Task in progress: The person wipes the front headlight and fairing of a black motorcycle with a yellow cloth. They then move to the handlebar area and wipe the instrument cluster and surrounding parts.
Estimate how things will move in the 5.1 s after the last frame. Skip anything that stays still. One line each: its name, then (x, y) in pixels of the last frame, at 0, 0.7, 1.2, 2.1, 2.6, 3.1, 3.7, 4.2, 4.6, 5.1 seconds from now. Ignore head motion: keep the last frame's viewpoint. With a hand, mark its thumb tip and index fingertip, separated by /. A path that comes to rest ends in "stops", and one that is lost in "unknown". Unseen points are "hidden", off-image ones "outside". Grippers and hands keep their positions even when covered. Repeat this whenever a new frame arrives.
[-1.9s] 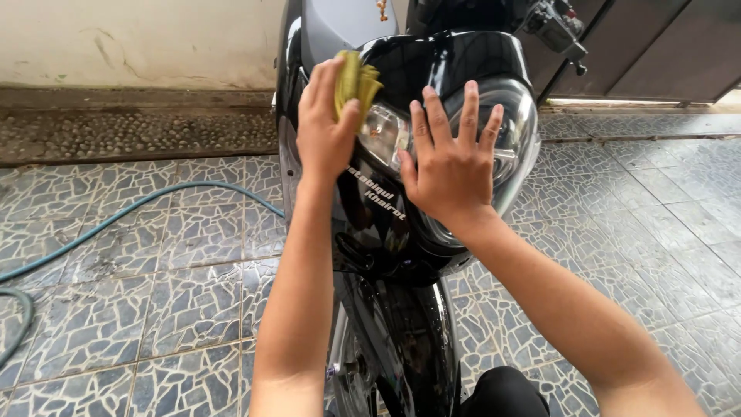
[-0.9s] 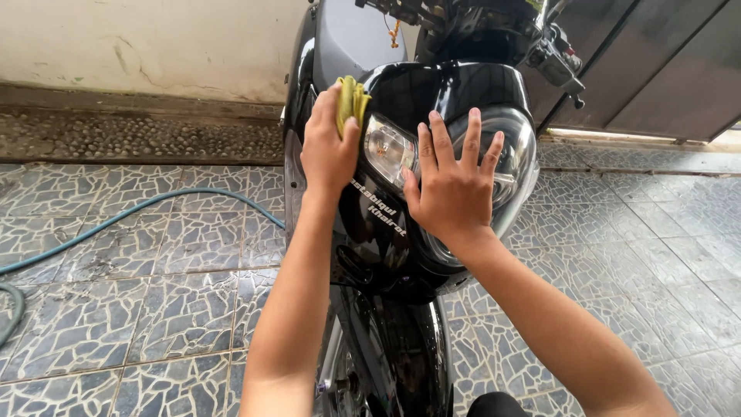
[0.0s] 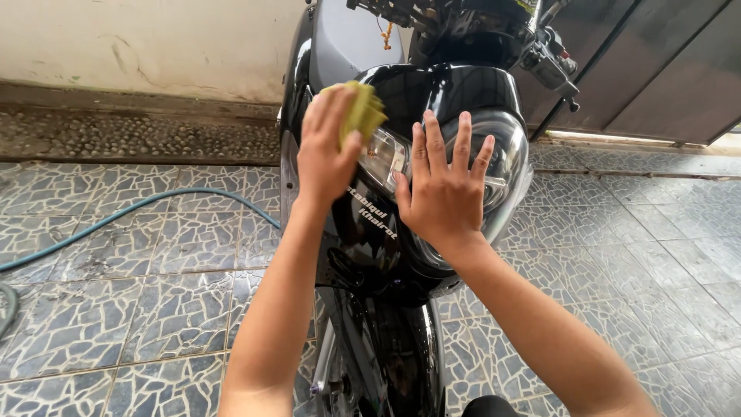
yellow cloth: (357, 112) (380, 130) (383, 142) (390, 209) (390, 217) (378, 194) (377, 203) (372, 205) (365, 189) (381, 174)
left hand: (357, 133)/(353, 90) (416, 155)/(411, 114) (418, 160)/(400, 121) (430, 227)/(404, 192) (433, 236)/(404, 201) (414, 209)/(385, 177) (406, 219)/(385, 188) (367, 228)/(364, 197) (370, 216)/(347, 180) (387, 198)/(360, 163)
right hand: (401, 172)/(418, 125) (430, 168)/(427, 130) (433, 169)/(429, 134) (433, 176)/(421, 146) (432, 177)/(421, 144) (426, 184)/(420, 147) (426, 212)/(415, 174) (390, 229)/(372, 199) (378, 217)/(364, 179) (392, 200)/(381, 161)

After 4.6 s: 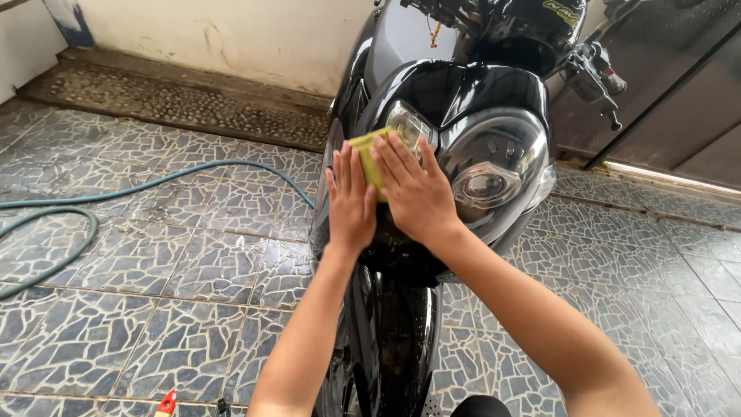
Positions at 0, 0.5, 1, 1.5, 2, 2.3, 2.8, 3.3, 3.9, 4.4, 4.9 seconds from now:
yellow cloth: (373, 160) (387, 148) (480, 120) (460, 200) (494, 111) (490, 161) (516, 118) (511, 162) (511, 166) (530, 144) (535, 119)
left hand: (374, 186)/(359, 152) (392, 172)/(372, 137) (476, 144)/(474, 98) (457, 232)/(458, 192) (485, 131)/(489, 86) (476, 187)/(484, 146) (510, 156)/(502, 111) (494, 166)/(512, 131) (493, 163)/(513, 128) (508, 150)/(528, 110) (535, 133)/(541, 97)
right hand: (380, 186)/(371, 149) (394, 172)/(387, 134) (479, 152)/(497, 106) (448, 237)/(469, 204) (488, 142)/(514, 99) (481, 200)/(505, 161) (505, 136)/(535, 100) (492, 185)/(520, 148) (488, 184)/(522, 151) (513, 160)/(535, 128) (532, 130)/(537, 105)

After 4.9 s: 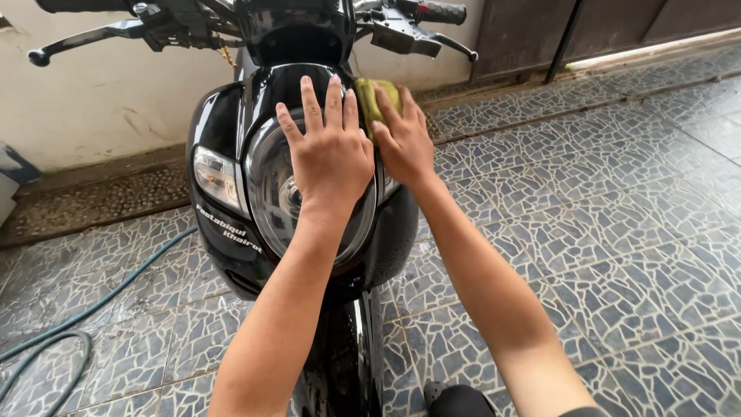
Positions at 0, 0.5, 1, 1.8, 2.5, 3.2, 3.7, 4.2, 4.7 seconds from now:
yellow cloth: (377, 104) (362, 95) (332, 70) (354, 69) (314, 69) (309, 62) (312, 61) (307, 62) (301, 66)
left hand: (361, 130)/(349, 89) (356, 125)/(341, 89) (306, 118)/(279, 74) (303, 120)/(281, 74) (309, 121)/(288, 77) (304, 119)/(284, 74) stops
right hand: (376, 120)/(377, 86) (364, 113)/(365, 76) (325, 81)/(332, 44) (353, 70)/(370, 54) (312, 86)/(316, 46) (307, 75)/(314, 36) (311, 77)/(318, 37) (304, 79)/(309, 39) (301, 82)/(300, 45)

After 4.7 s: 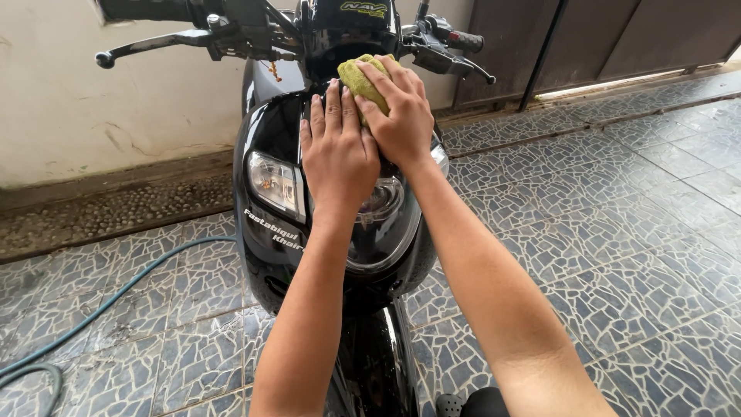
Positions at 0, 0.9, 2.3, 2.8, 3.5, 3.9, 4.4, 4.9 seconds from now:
yellow cloth: (364, 81) (377, 80) (390, 79) (390, 79) (375, 96) (360, 66) (349, 65) (330, 91)
left hand: (365, 128)/(346, 90) (367, 131)/(346, 90) (365, 130)/(346, 89) (364, 132)/(343, 89) (369, 123)/(356, 79) (380, 101)/(364, 62) (342, 92)/(339, 63) (344, 103)/(322, 84)
right hand: (362, 96)/(363, 63) (373, 91)/(383, 60) (394, 79)/(403, 65) (393, 79)/(403, 67) (383, 130)/(381, 86) (368, 101)/(366, 61) (344, 97)/(343, 60) (354, 118)/(341, 72)

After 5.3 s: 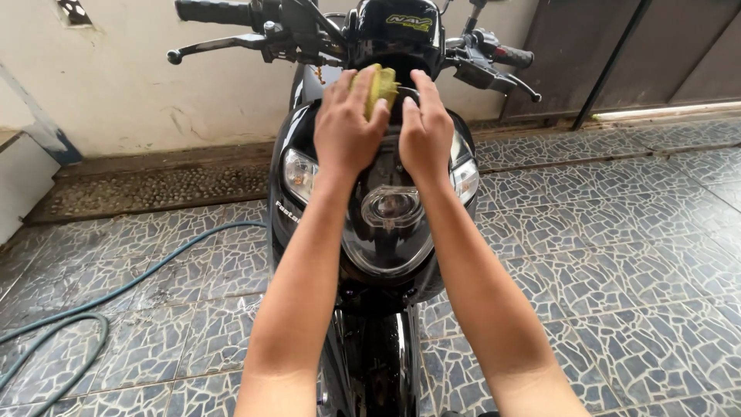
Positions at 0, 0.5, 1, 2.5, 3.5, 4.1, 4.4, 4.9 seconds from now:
yellow cloth: (375, 89) (378, 99) (374, 100) (368, 85) (374, 76) (306, 106) (306, 122) (310, 106)
left hand: (380, 100)/(371, 65) (386, 117)/(375, 79) (384, 124)/(376, 84) (380, 106)/(370, 66) (371, 90)/(366, 56) (321, 121)/(312, 89) (330, 146)/(320, 106) (331, 120)/(324, 86)
right hand: (411, 101)/(413, 71) (396, 99)/(401, 82) (396, 97)/(403, 79) (401, 95)/(397, 80) (394, 99)/(392, 82) (339, 126)/(351, 91) (345, 125)/(354, 90) (346, 125)/(353, 92)

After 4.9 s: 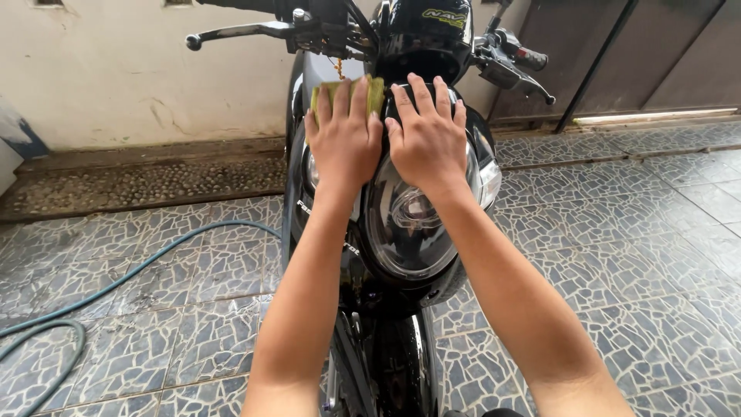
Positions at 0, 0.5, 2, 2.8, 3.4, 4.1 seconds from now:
yellow cloth: (348, 100) (346, 95) (348, 100) (416, 89) (415, 78) (412, 147)
left hand: (371, 115)/(363, 79) (369, 108)/(357, 74) (373, 118)/(366, 80) (419, 90)/(412, 59) (418, 123)/(422, 77) (417, 189)/(413, 150)
right hand: (389, 120)/(395, 86) (388, 120)/(394, 85) (387, 122)/(389, 90) (457, 97)/(437, 74) (432, 103)/(423, 83) (420, 190)/(424, 154)

